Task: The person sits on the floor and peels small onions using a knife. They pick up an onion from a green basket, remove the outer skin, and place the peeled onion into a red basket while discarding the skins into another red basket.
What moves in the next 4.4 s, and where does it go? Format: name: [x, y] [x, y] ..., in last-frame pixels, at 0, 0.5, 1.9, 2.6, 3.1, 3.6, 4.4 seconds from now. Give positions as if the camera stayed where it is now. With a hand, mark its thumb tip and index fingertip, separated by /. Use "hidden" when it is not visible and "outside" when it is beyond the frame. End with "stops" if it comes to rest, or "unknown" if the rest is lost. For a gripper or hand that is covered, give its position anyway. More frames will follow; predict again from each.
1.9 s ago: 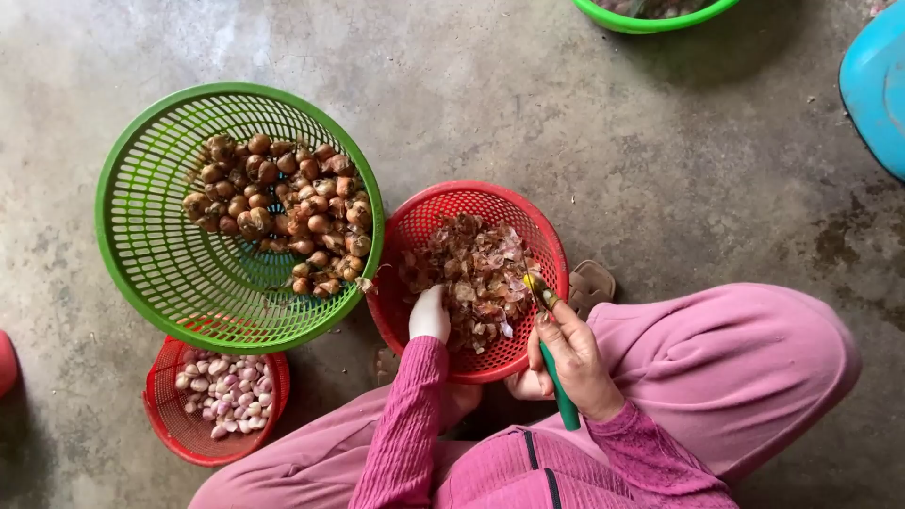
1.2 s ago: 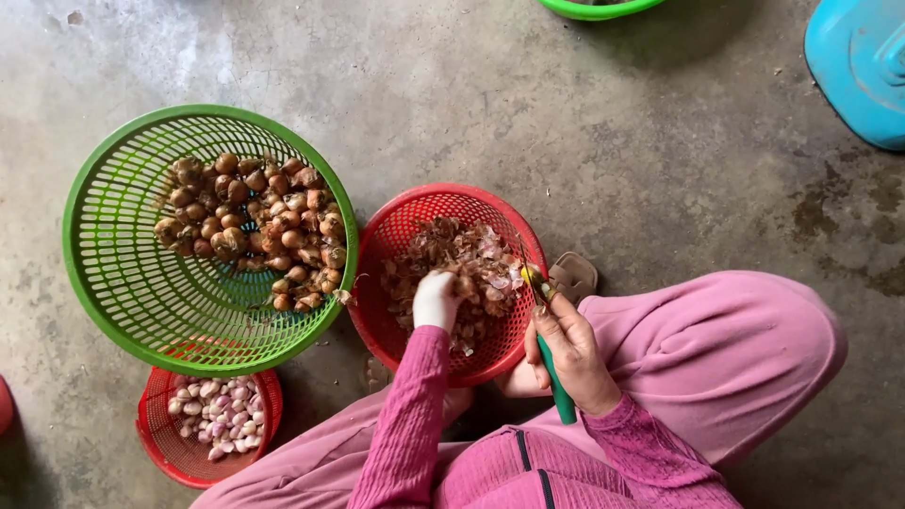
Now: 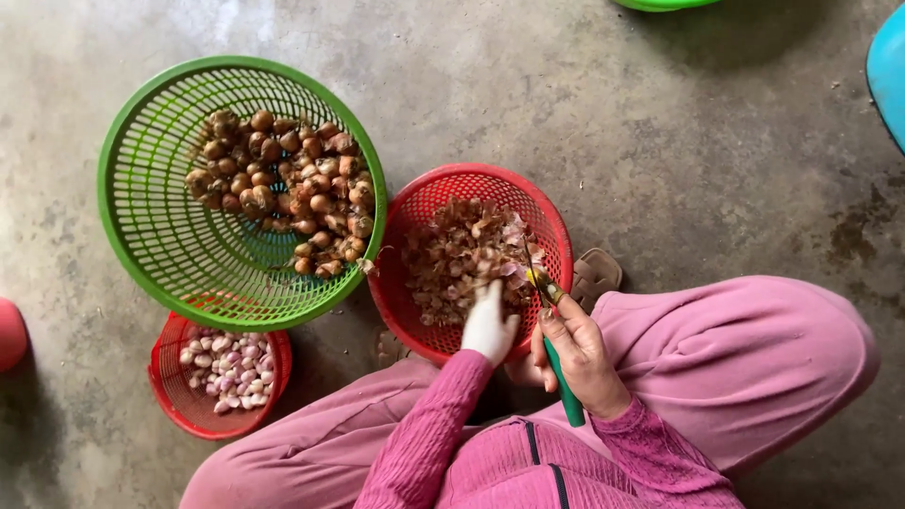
knife with green handle: [550, 344] [557, 341] [418, 407] [357, 371] [327, 378] [307, 272] [491, 308]
small onion: hidden hidden [366, 348] [307, 354] [309, 358] [183, 369] [176, 340]
left hand: [511, 321]/[495, 278] [449, 306]/[450, 273] [343, 342]/[381, 339] [318, 367]/[313, 344] [308, 367]/[309, 342] [156, 360]/[157, 355] [184, 331]/[183, 325]
right hand: [546, 317]/[529, 289] [551, 316]/[538, 284] [393, 395]/[381, 339] [340, 369]/[328, 328] [316, 366]/[297, 347] [282, 252]/[279, 249] [495, 297]/[488, 296]

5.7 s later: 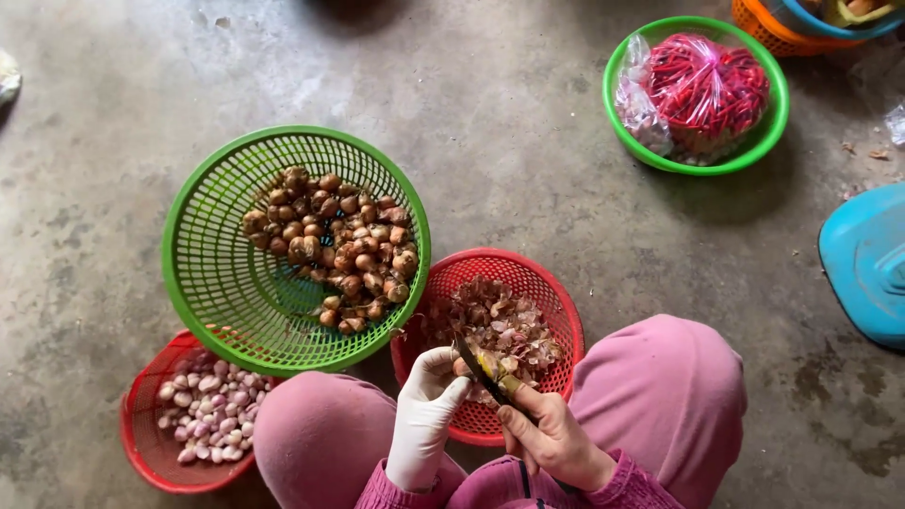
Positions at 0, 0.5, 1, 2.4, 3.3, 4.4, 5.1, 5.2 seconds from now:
knife with green handle: [506, 400] [496, 412] [497, 410] [544, 407] [523, 429] [502, 409] [520, 415] [504, 415]
small onion: [461, 368] [462, 379] [464, 377] [464, 383] [476, 383] [469, 376] stops
left hand: [466, 385]/[458, 356] [459, 389]/[452, 373] [463, 389]/[455, 370] [465, 392]/[459, 357] [470, 399]/[473, 368] [476, 393]/[476, 371] [468, 381]/[469, 362] [471, 385]/[464, 365]
right hand: [503, 416]/[484, 376] [495, 432]/[472, 385] [494, 426]/[471, 384] [534, 375]/[518, 340] [517, 412]/[489, 382] [499, 423]/[477, 395] [511, 407]/[489, 370] [503, 424]/[483, 382]

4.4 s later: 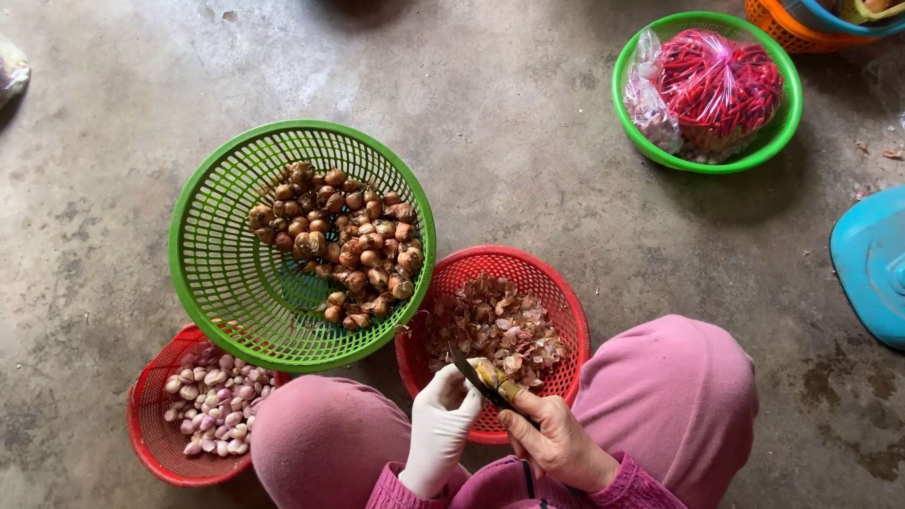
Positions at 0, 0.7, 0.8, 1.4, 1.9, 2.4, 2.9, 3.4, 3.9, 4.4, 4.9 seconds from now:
knife with green handle: [506, 406] [525, 412] [509, 411] [515, 403] [517, 421] [523, 416] [513, 411] [515, 414] [525, 417] [528, 422] [528, 428]
left hand: [481, 388]/[480, 367] [473, 377]/[474, 358] [475, 381]/[469, 361] [489, 399]/[481, 377] [465, 365]/[469, 350] [469, 374]/[473, 361] [477, 371]/[480, 353] [476, 376]/[478, 358] [474, 377]/[477, 359] [490, 383]/[482, 356] [474, 381]/[473, 357]
right hand: [503, 420]/[481, 391] [515, 404]/[494, 366] [507, 420]/[487, 378] [512, 406]/[498, 378] [510, 411]/[498, 353] [516, 402]/[502, 398] [506, 411]/[489, 376] [511, 410]/[499, 365] [519, 398]/[495, 378] [520, 402]/[493, 384] [521, 411]/[497, 378]

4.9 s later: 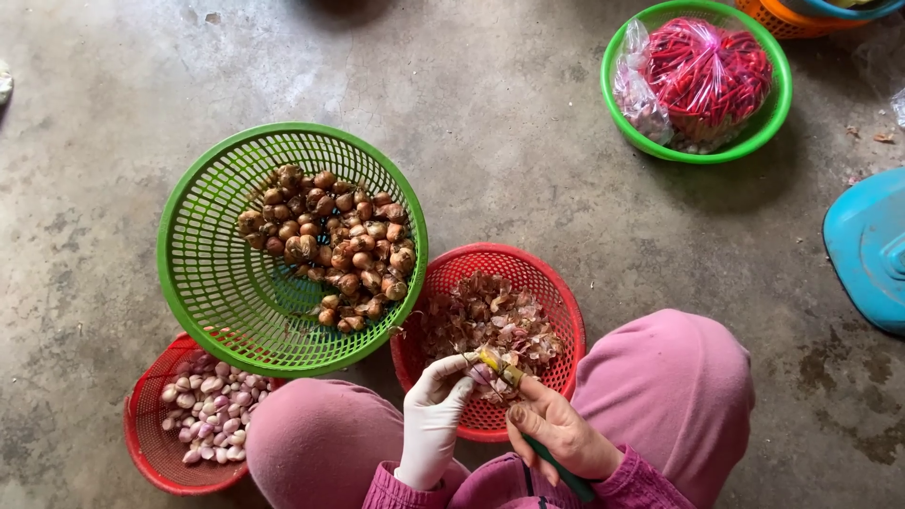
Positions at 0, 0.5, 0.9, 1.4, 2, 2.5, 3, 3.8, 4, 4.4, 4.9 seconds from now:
knife with green handle: [525, 428] [524, 422] [536, 423] [550, 420] [536, 398] [524, 407] [423, 380] [433, 350] [404, 327] [441, 388] [467, 397]
small onion: hidden hidden hidden hidden hidden [317, 289] [369, 308] [332, 353] [317, 328] [391, 347] [411, 348]
left hand: [470, 383]/[468, 358] [480, 385]/[473, 352] [481, 381]/[478, 357] [363, 408]/[358, 377] [347, 315]/[341, 304] [296, 287]/[290, 263] [374, 340]/[340, 305] [316, 359]/[341, 329] [306, 346]/[304, 307] [392, 368]/[385, 334] [415, 371]/[408, 341]
right hand: [518, 412]/[493, 379] [518, 406]/[491, 380] [526, 400]/[497, 356] [542, 396]/[522, 370] [537, 401]/[517, 359] [510, 383]/[492, 328] [404, 357]/[385, 303] [423, 324]/[364, 308] [368, 296]/[359, 255] [432, 392]/[406, 335] [458, 407]/[430, 358]

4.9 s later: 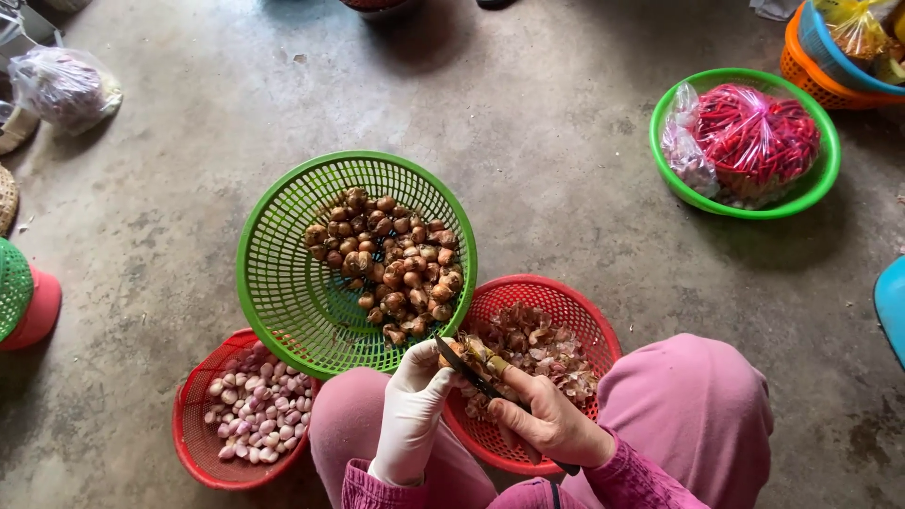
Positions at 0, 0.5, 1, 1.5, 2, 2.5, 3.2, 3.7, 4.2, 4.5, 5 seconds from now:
knife with green handle: [501, 400] [502, 399] [504, 393] [509, 399] [524, 415] [530, 411] [544, 403] [533, 406] [530, 405] [541, 404] [542, 405]
small onion: [451, 352] [454, 352] [463, 364] [464, 348] [479, 355] [485, 363] [493, 366] [488, 360] [488, 361] [495, 368] [482, 372]
left hand: [453, 373]/[448, 346] [458, 377]/[451, 350] [465, 382]/[457, 350] [471, 371]/[454, 334] [473, 366]/[475, 338] [482, 371]/[492, 350] [484, 379]/[486, 346] [488, 380]/[482, 345] [485, 368]/[485, 351] [484, 378]/[494, 354] [489, 375]/[488, 354]
right hand: [492, 408]/[468, 361] [494, 405]/[470, 362] [496, 397]/[472, 365] [506, 394]/[479, 366] [517, 402]/[489, 358] [526, 399]/[499, 391] [537, 384]/[506, 368] [528, 395]/[496, 357] [526, 394]/[493, 368] [539, 387]/[513, 386] [534, 382]/[515, 382]

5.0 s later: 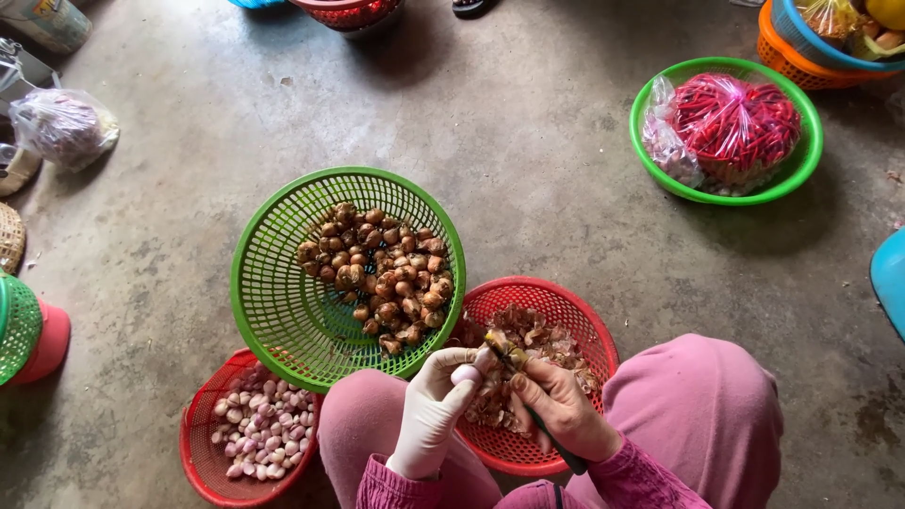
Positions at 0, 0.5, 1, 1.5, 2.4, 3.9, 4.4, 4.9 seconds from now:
knife with green handle: [529, 404] [536, 389] [531, 406] [528, 403] [513, 400] [509, 414] stops
small onion: [467, 376] [466, 368] [469, 362] [469, 366] [467, 365] [467, 351] [470, 357] [466, 360]
left hand: [473, 379]/[472, 358] [468, 381]/[467, 346] [466, 368]/[464, 346] [470, 372]/[468, 353] [471, 377]/[467, 359] [453, 364]/[461, 335] [463, 366]/[463, 347] [468, 371]/[459, 358]
right hand: [519, 383]/[502, 383] [531, 371]/[509, 349] [522, 389]/[501, 351] [519, 382]/[496, 369] [507, 404]/[481, 374] [508, 417]/[493, 357] [506, 414]/[488, 364] [502, 413]/[494, 405]

